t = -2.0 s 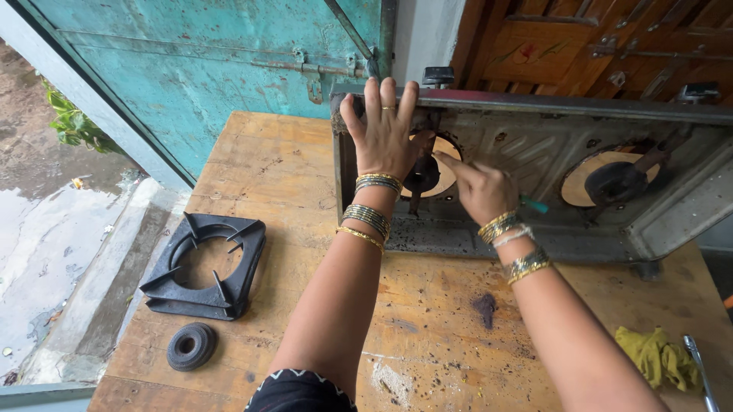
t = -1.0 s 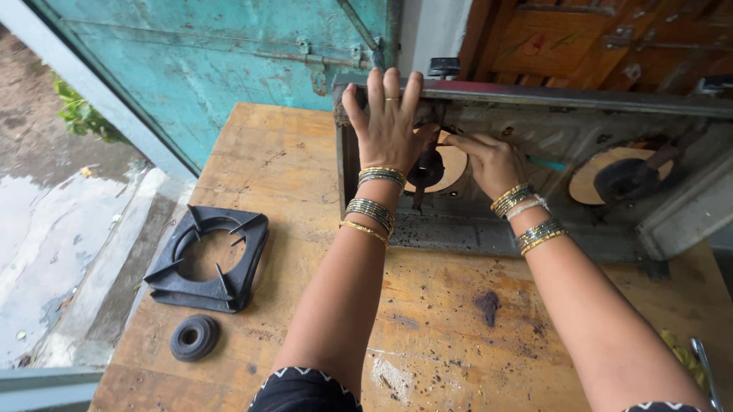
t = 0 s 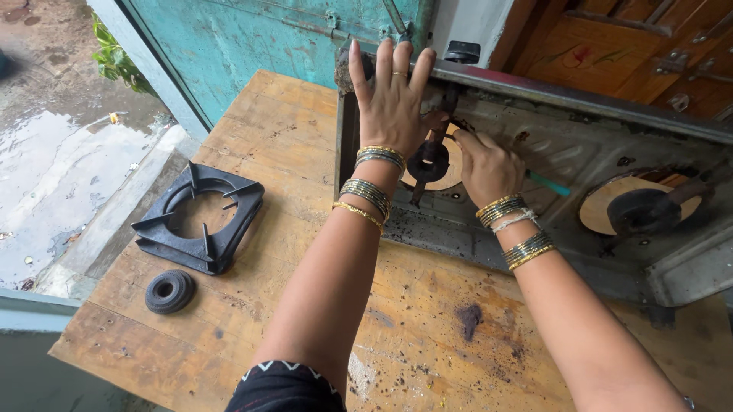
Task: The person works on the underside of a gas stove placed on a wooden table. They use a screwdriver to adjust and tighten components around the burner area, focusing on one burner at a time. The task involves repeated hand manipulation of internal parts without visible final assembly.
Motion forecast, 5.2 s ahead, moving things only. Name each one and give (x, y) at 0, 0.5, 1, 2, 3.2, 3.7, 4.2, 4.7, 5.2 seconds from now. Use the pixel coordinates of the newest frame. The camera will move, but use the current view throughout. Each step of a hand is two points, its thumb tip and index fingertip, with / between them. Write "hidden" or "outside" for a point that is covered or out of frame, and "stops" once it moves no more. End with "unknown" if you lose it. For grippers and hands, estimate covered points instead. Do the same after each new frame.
teal-handled metal tool: (518, 167) (517, 158) (501, 176) (509, 172) (506, 165) (498, 173) (496, 185) (490, 186) (472, 186)
right hand: (463, 143)/(458, 137) (457, 138)/(458, 138) (451, 138)/(452, 138) (451, 146)/(455, 148) (461, 144)/(462, 145) (445, 149)/(453, 151) (453, 154)/(455, 151) (446, 153)/(453, 157) (438, 152)/(446, 158)

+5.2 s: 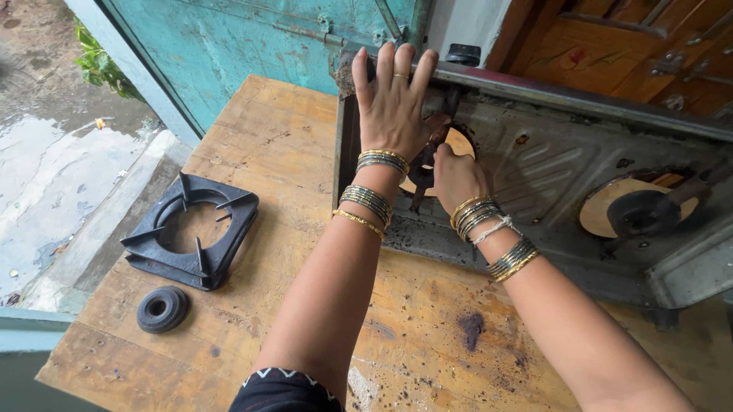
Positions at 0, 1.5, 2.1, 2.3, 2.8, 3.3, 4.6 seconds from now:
teal-handled metal tool: (472, 190) (507, 166) (501, 169) (509, 157) (497, 168) (509, 151) (500, 179)
right hand: (436, 157)/(445, 162) (460, 159)/(454, 156) (450, 159)/(449, 159) (459, 150)/(461, 152) (443, 156)/(449, 159) (469, 152)/(466, 154) (460, 161)/(460, 159)

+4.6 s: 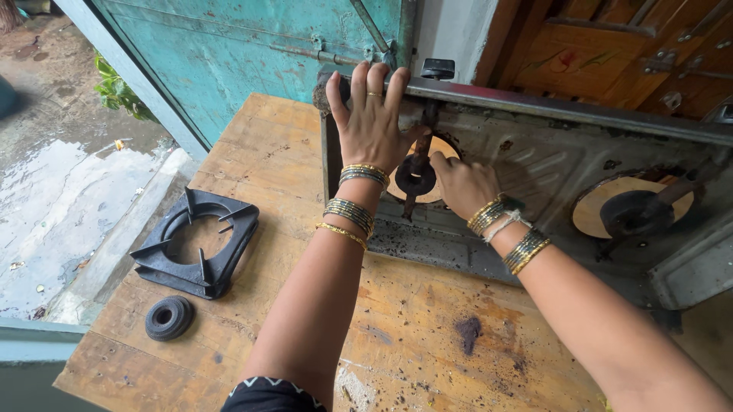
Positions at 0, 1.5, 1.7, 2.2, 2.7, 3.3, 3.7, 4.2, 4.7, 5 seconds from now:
teal-handled metal tool: (479, 187) (458, 195) (454, 195) (448, 199) (457, 201) (482, 177) (476, 185) (489, 169) (483, 175) (474, 183)
right hand: (439, 170)/(440, 168) (426, 169)/(434, 170) (424, 170)/(432, 174) (426, 179)/(432, 184) (436, 186)/(439, 181) (451, 164)/(443, 154) (438, 173)/(437, 162) (454, 156)/(446, 151) (444, 164)/(443, 163) (437, 168)/(434, 167)

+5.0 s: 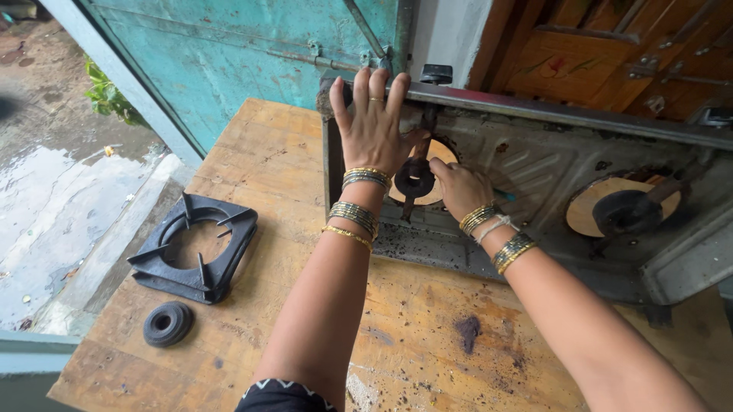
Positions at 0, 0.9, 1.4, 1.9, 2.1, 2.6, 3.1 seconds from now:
teal-handled metal tool: (474, 183) (435, 204) (416, 213) (427, 215) (425, 214) (432, 238) (458, 229)
right hand: (439, 169)/(435, 169) (424, 190)/(430, 176) (408, 180)/(415, 180) (418, 187)/(423, 188) (413, 187)/(427, 173) (417, 204)/(424, 204) (452, 208)/(454, 193)

